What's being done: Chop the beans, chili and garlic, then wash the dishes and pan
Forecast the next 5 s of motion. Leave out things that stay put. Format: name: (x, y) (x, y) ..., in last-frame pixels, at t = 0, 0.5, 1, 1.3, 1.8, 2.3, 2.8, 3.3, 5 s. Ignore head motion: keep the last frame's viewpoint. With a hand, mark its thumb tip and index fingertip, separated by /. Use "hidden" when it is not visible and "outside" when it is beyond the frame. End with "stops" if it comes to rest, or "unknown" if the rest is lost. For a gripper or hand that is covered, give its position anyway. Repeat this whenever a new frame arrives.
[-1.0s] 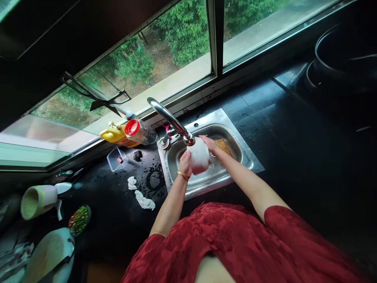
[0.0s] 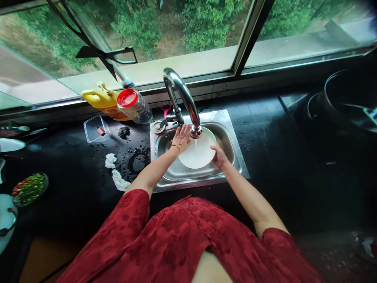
large white bowl: (197, 149) (199, 149) (204, 142) (215, 137) (243, 126) stops
small white bowl: hidden hidden hidden hidden (206, 145) (205, 148) (197, 152) (194, 149) (194, 155)
orange dish sponge cloth: (219, 144) (219, 144) (219, 144) (219, 144) (219, 144) (215, 145) (203, 157) hidden hidden
left hand: (189, 142)/(192, 131) (193, 156)/(199, 152) (198, 157)/(205, 154) (193, 148)/(196, 138) (200, 153)/(202, 142) (203, 144)/(200, 143) (200, 146)/(197, 146) (196, 148)/(194, 145) (193, 145)/(192, 144)
right hand: (210, 147)/(208, 141) (211, 145)/(208, 140) (210, 147)/(216, 132) (218, 142)/(225, 125) (258, 135)/(252, 130) (215, 154)/(220, 147) (200, 151)/(201, 148) (191, 156)/(192, 153) (192, 146)/(192, 146)

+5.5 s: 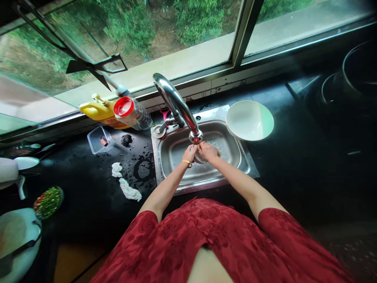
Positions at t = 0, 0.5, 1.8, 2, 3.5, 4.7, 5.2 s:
small white bowl: (199, 156) (196, 151) (204, 154) (205, 154) (207, 154) (204, 149) (203, 149)
orange dish sponge cloth: (203, 148) hidden (220, 160) (220, 162) (223, 167) hidden (204, 133)
left hand: (197, 145)/(196, 145) (199, 148)/(197, 145) (204, 163)/(206, 155) (206, 168)/(206, 156) (202, 166)/(204, 162) (198, 141)/(201, 141) (206, 146)/(206, 145)
right hand: (198, 149)/(198, 147) (195, 155)/(195, 154) (212, 151)/(209, 149) (212, 152)/(210, 152) (215, 158)/(214, 158) (205, 135)/(200, 137) (202, 139)/(199, 139)

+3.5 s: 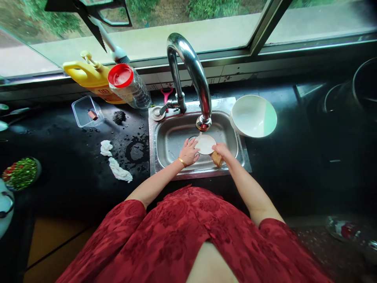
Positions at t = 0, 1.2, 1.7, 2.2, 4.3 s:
small white bowl: (204, 145) (203, 139) (203, 139) (195, 137) (197, 142)
orange dish sponge cloth: (217, 159) hidden (206, 123) (202, 132) (206, 159)
left hand: (199, 156)/(200, 152) (200, 130)/(202, 130) (207, 136)/(206, 135) (196, 128)/(198, 126) unknown
right hand: (212, 149)/(210, 150) (206, 125)/(201, 126) (203, 128)/(200, 128) (194, 137)/(193, 131) (201, 143)/(202, 146)

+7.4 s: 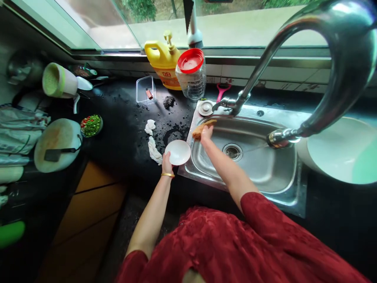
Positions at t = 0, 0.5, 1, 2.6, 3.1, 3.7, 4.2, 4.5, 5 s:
large white bowl: (342, 151) (342, 151) (342, 151) (346, 142) outside stops
small white bowl: (177, 153) (179, 145) (176, 141) stops
orange dish sponge cloth: (203, 127) (247, 164) (216, 157) (269, 171) (269, 171) (228, 157) (215, 138) (229, 146) (245, 147)
black wok with long handle: outside outside hidden outside outside (357, 247) (251, 159) (253, 156) (253, 156)
metal spatula with wooden handle: hidden hidden hidden outside outside outside (250, 179) (245, 180) (248, 186)
left hand: (169, 152)/(170, 150) (173, 146)/(173, 144) (169, 145)/(165, 139) (329, 154)/(309, 140) (309, 149)/(300, 146) (233, 151)/(234, 144) (219, 131)/(222, 119) (233, 141)/(237, 132) (250, 152)/(254, 141)
right hand: (202, 130)/(204, 123) (247, 162)/(244, 157) (225, 162)/(220, 162) outside outside outside (256, 226)/(255, 216) (267, 213)/(268, 210) (245, 204)/(245, 206)

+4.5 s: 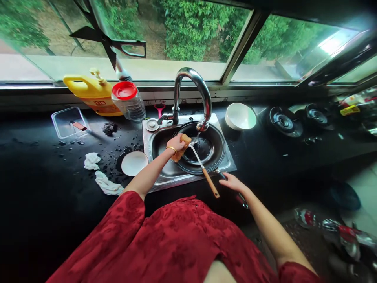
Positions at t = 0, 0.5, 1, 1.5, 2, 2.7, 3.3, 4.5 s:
orange dish sponge cloth: (181, 147) (191, 143) (188, 148) (179, 144) (185, 145) (186, 144) (194, 144) (197, 128)
metal spatula with wooden handle: (202, 167) (205, 170) (208, 176) (206, 175) (206, 174) (213, 169) (205, 173) (250, 150)
left hand: (183, 143)/(183, 136) (196, 146)/(196, 138) (202, 144)/(200, 144) (200, 139)/(197, 140) (201, 141)/(197, 142) (187, 136)/(186, 132) (199, 144)/(200, 139) (199, 132)/(193, 126)
right hand: (221, 180)/(221, 177) (208, 183)/(209, 184) (213, 192)/(212, 193) (210, 191)/(209, 191) (210, 189)/(208, 187) (215, 180)/(210, 179) (208, 181)/(202, 179) (237, 170)/(239, 168)

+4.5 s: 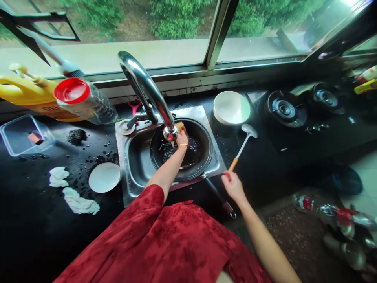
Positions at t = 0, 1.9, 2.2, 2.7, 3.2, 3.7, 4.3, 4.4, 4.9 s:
orange dish sponge cloth: (180, 127) hidden (193, 161) (156, 155) (189, 157) (178, 141) (163, 153) (183, 153) (172, 147)
black wok with long handle: (182, 150) (177, 152) (178, 152) (187, 148) (186, 164) (169, 177) (172, 177) stops
right hand: (227, 173)/(229, 169) (198, 200)/(198, 195) (200, 199)/(200, 194) (208, 204)/(213, 195) (205, 231)/(210, 220) (182, 245)/(181, 235) (187, 246)/(186, 236) (189, 246)/(186, 236) (196, 245)/(192, 236)

